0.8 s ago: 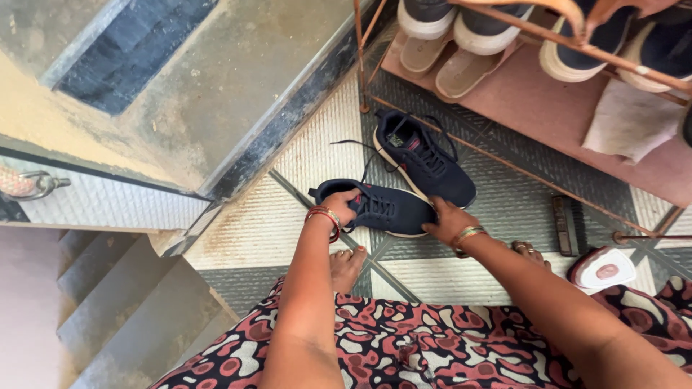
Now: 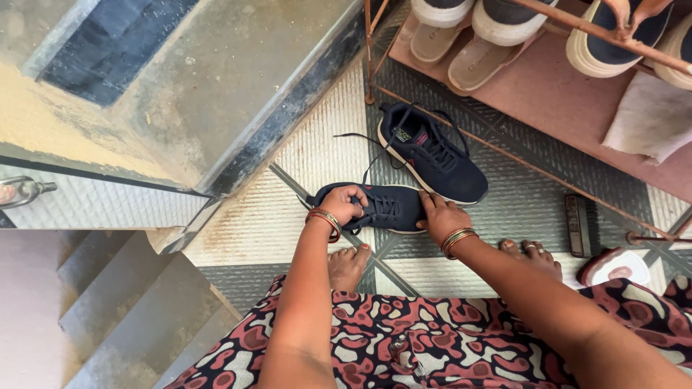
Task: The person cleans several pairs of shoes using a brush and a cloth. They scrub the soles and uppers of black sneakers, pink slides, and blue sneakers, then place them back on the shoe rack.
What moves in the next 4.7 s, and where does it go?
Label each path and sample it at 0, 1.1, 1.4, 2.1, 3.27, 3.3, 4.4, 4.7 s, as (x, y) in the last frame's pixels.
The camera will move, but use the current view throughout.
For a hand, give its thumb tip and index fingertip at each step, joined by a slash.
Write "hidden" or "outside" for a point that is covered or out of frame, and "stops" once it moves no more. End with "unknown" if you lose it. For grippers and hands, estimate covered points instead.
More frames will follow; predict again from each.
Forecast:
left hand: (362, 215)/(365, 205) (355, 211)/(357, 196) (367, 198)/(356, 196) (361, 200)/(356, 202) stops

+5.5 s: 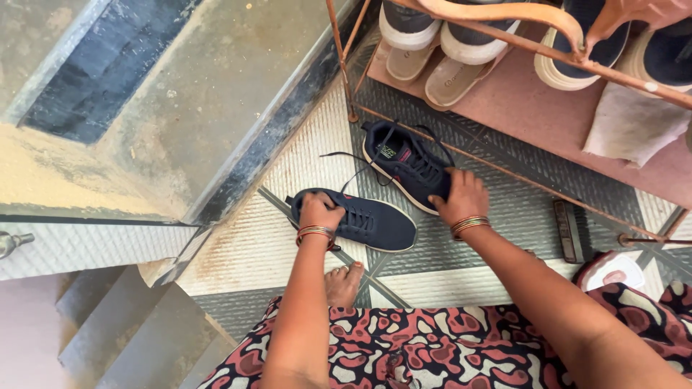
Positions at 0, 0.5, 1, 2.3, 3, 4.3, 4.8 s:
left hand: (340, 208)/(331, 204) (393, 174)/(391, 163) (396, 172)/(385, 167) (404, 176)/(394, 172) (328, 182)/(327, 183) (335, 219)/(352, 206) (352, 207)/(350, 209)
right hand: (430, 201)/(447, 170) (423, 237)/(440, 194) (417, 179)/(439, 161) (427, 170)/(434, 164) (393, 205)/(396, 191) (362, 203)/(364, 196) (361, 204)/(362, 197)

